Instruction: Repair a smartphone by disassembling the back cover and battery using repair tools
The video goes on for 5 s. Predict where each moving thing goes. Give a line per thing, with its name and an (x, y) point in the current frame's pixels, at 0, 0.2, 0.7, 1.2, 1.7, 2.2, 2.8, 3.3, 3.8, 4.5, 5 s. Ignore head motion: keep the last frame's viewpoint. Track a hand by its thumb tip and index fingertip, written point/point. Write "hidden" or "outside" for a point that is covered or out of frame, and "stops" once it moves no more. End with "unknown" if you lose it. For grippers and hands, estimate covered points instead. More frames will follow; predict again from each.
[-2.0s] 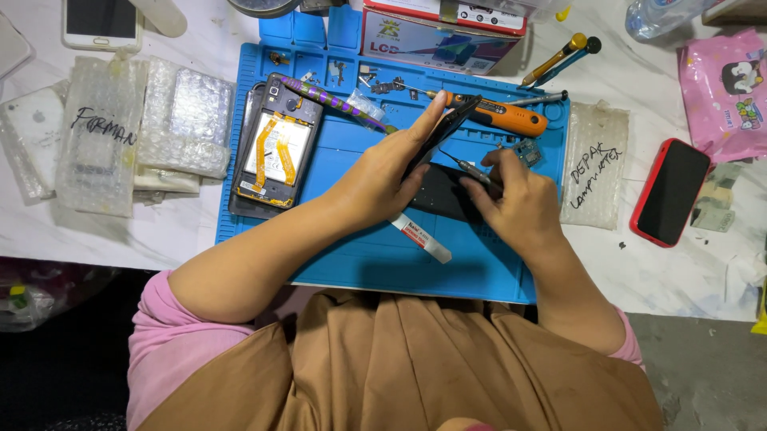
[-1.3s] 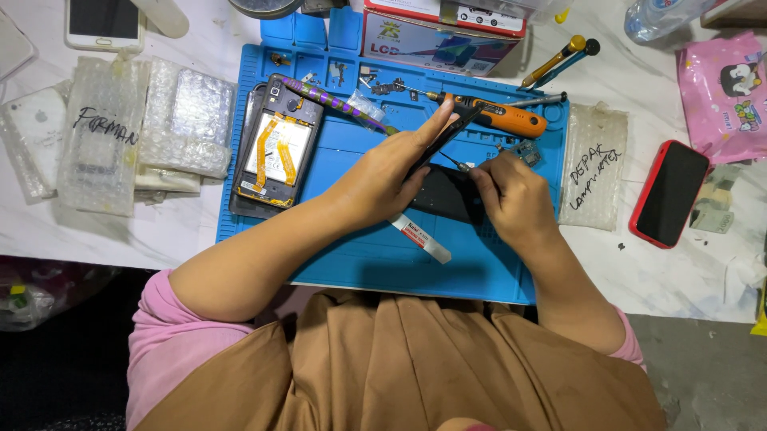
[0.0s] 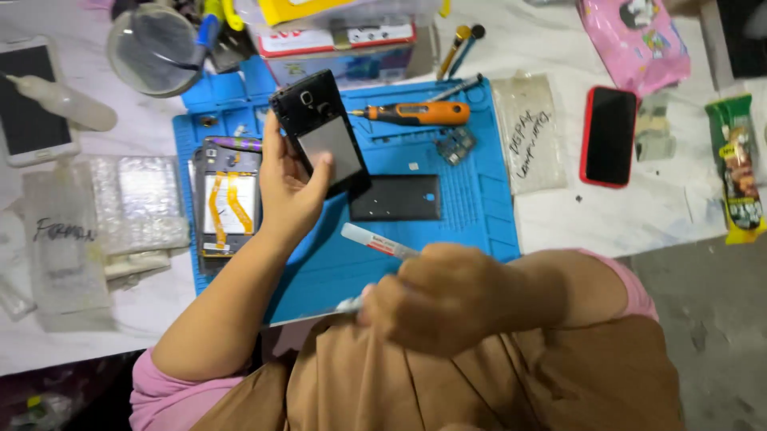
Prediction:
black smartphone with exposed silver battery bay: (321, 135) (298, 148) (263, 135) (285, 136) (299, 138) (304, 140) (342, 159) (347, 169) (341, 162) (322, 148) (329, 154)
small silver precision screwdriver: (352, 305) (425, 193) (414, 135) (394, 184) (395, 191) (396, 194) (401, 159) (400, 161) (405, 164) (379, 191) (377, 196)
left hand: (326, 155)/(278, 106) (289, 142)/(282, 103) (219, 131)/(257, 102) (245, 126)/(289, 104) (284, 131)/(287, 106) (281, 129)/(292, 107) (359, 164)/(368, 157) (373, 180)/(375, 176) (365, 174)/(366, 169) (260, 157)/(280, 96) (269, 164)/(299, 102)
right hand: (358, 307)/(385, 308) (427, 205)/(433, 182) (415, 138)/(413, 129) (422, 167)/(399, 178) (429, 173)/(396, 184) (424, 178)/(395, 191) (410, 156)/(405, 159) (409, 155)/(405, 160) (423, 156)/(404, 166) (406, 186)/(386, 185) (399, 195)/(381, 193)

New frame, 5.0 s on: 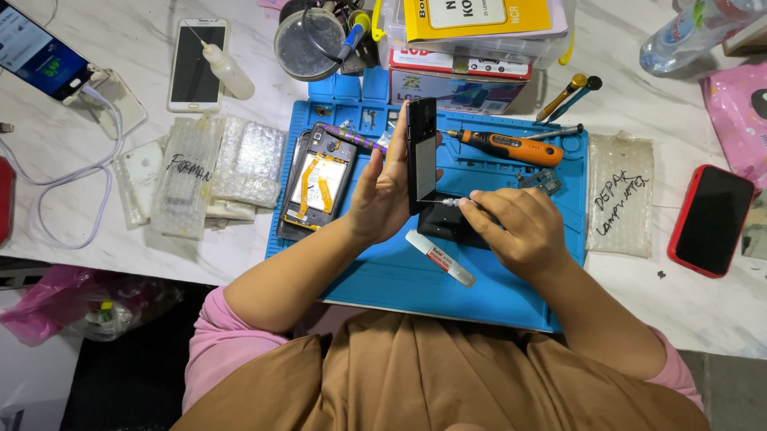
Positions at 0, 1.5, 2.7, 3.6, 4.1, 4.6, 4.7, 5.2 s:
small silver precision screwdriver: (455, 202) (459, 208) (457, 212) (454, 213) (457, 211) (463, 220) (461, 221) (469, 207)
left hand: (371, 150)/(408, 106) (429, 191)/(423, 116) (430, 195)/(450, 131) (428, 185)/(431, 120) (430, 184)/(425, 117) (419, 159)/(394, 102) (425, 160)/(387, 101) (429, 174)/(445, 145)
right hand: (477, 207)/(460, 201) (466, 210)/(470, 202) (464, 214)/(469, 206) (456, 218)/(463, 210) (463, 214)/(467, 207) (477, 202)/(467, 214) (472, 205)/(465, 217) (485, 189)/(475, 204)

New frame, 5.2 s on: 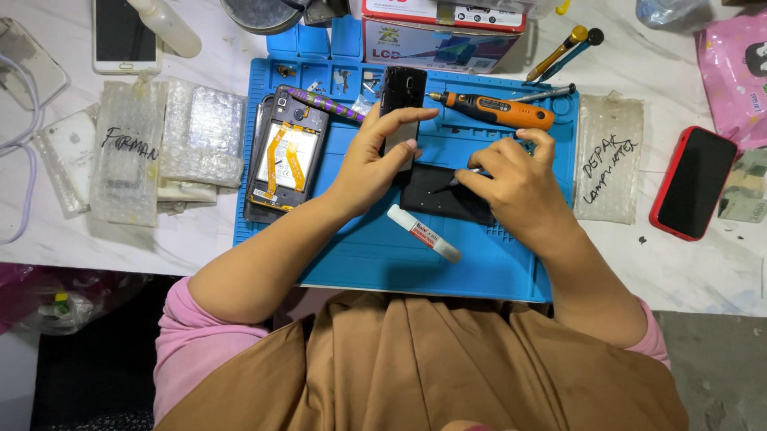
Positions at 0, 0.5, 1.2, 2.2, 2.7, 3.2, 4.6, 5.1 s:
black smartphone with exposed silver battery bay: (400, 125) (406, 129) (418, 148) (416, 145) (411, 139) (416, 139) (438, 139) (440, 141)
small silver precision screwdriver: (457, 181) (461, 189) (479, 158) (475, 161) (475, 159) (493, 136) (491, 140) (496, 151)
left hand: (413, 145)/(431, 111) (416, 148)/(436, 123) (432, 170)/(442, 157) (434, 161)/(436, 159) (431, 154)/(434, 149) (425, 151)/(394, 66) (435, 159)/(449, 108) (435, 165)/(455, 113)
right hand: (475, 161)/(463, 177) (477, 166)/(470, 184) (489, 155)/(481, 150) (489, 154)/(479, 152) (495, 156)/(475, 156) (510, 139)/(501, 132) (498, 149)/(499, 135) (494, 152)/(506, 151)

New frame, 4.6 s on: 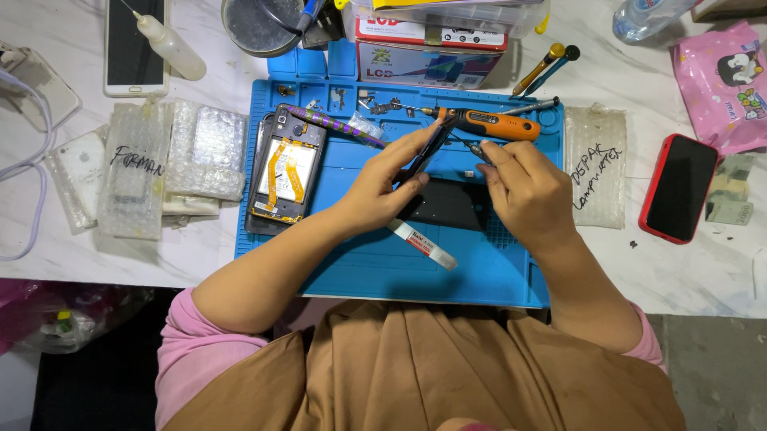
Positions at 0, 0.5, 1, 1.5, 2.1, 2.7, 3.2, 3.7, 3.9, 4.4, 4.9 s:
black smartphone with exposed silver battery bay: (428, 151) (430, 153) (430, 153) (432, 155) (420, 152) (399, 145) (406, 159) (419, 175) (417, 172) (413, 167) (410, 159)
small silver precision screwdriver: (478, 151) (484, 161) (479, 154) (482, 160) (477, 160) (447, 214) (470, 197) (466, 208) (462, 215) (476, 196) (462, 172)
left hand: (426, 170)/(437, 122) (426, 175)/(443, 126) (427, 175)/(444, 126) (430, 176)/(449, 129) (418, 167)/(439, 121) (408, 164)/(433, 136) (418, 168)/(429, 160) (445, 197)/(447, 190) (437, 184)/(438, 178) (435, 179)/(430, 171) (434, 176)/(430, 166)
right hand: (486, 159)/(486, 146) (482, 162)/(493, 161) (485, 156)/(488, 162) (476, 163)/(489, 159) (473, 163)/(476, 161) (443, 216)/(438, 207) (444, 191)/(450, 196) (445, 188)/(452, 197) (444, 188)/(447, 195) (461, 203)/(462, 181) (469, 172)/(461, 164)

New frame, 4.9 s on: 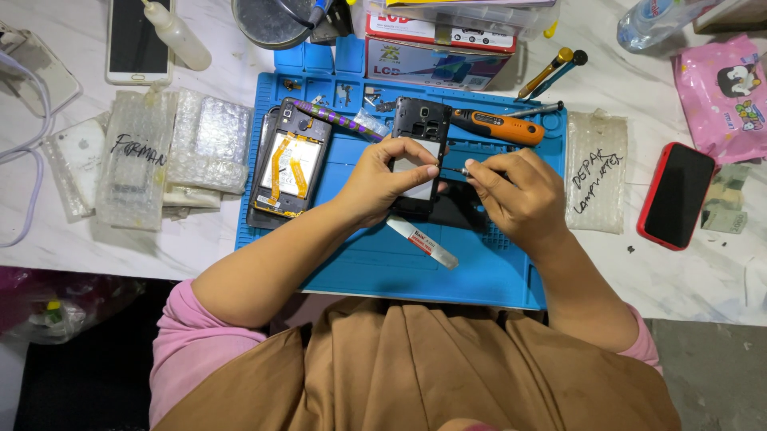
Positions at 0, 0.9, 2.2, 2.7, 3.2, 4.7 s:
black smartphone with exposed silver battery bay: (417, 158) (415, 158) (410, 157) (412, 157) (429, 163) (430, 136)
small silver precision screwdriver: (470, 172) (467, 174) (466, 169) (468, 169) (473, 157) (476, 164)
left hand: (441, 175)/(437, 165) (439, 174)/(433, 162) (435, 161)/(436, 152) (423, 150)/(433, 148) (415, 175)/(432, 120) (433, 166)/(449, 117)
right hand: (477, 173)/(469, 164) (474, 173)/(468, 163) (466, 170)/(465, 160) (474, 173)/(468, 161) (483, 163)/(477, 153) (479, 164)/(486, 160)

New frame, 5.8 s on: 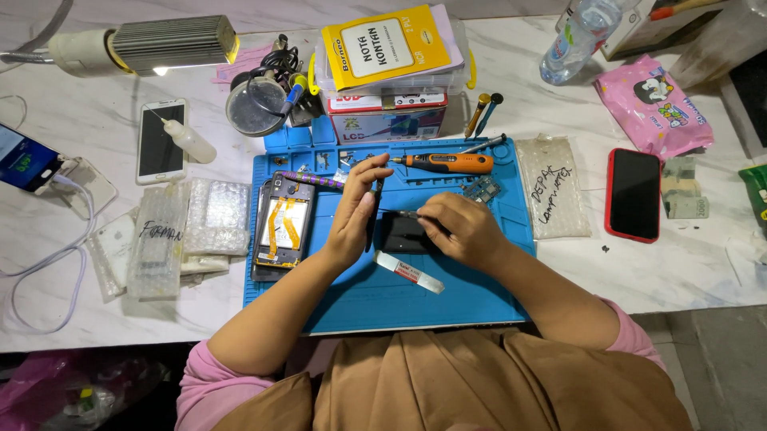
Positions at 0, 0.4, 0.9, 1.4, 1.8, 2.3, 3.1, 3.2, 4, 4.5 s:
black smartphone with exposed silver battery bay: (375, 206) (376, 206) (374, 210) (372, 211) (375, 213) (366, 203) (360, 202) (359, 202) (366, 202) (367, 200)
small silver precision screwdriver: (417, 215) (421, 218) (426, 220) (424, 221) (421, 219) (425, 196) (412, 235) (410, 233) (421, 200) (422, 201)
left hand: (367, 194)/(391, 169) (380, 193)/(393, 187) (384, 195)/(395, 191) (383, 196)/(394, 191) (382, 195)/(393, 190) (355, 172)/(368, 163) (345, 170)/(361, 160) (344, 170)/(361, 162) (392, 209)/(388, 201) (393, 204)/(389, 205)
right hand: (421, 215)/(417, 215) (421, 220)/(426, 217) (417, 221)/(421, 217) (417, 222)/(421, 216) (419, 220)/(422, 214) (436, 199)/(431, 194) (425, 215)/(425, 228) (425, 214)/(424, 227) (434, 198)/(423, 194) (436, 199)/(426, 195)

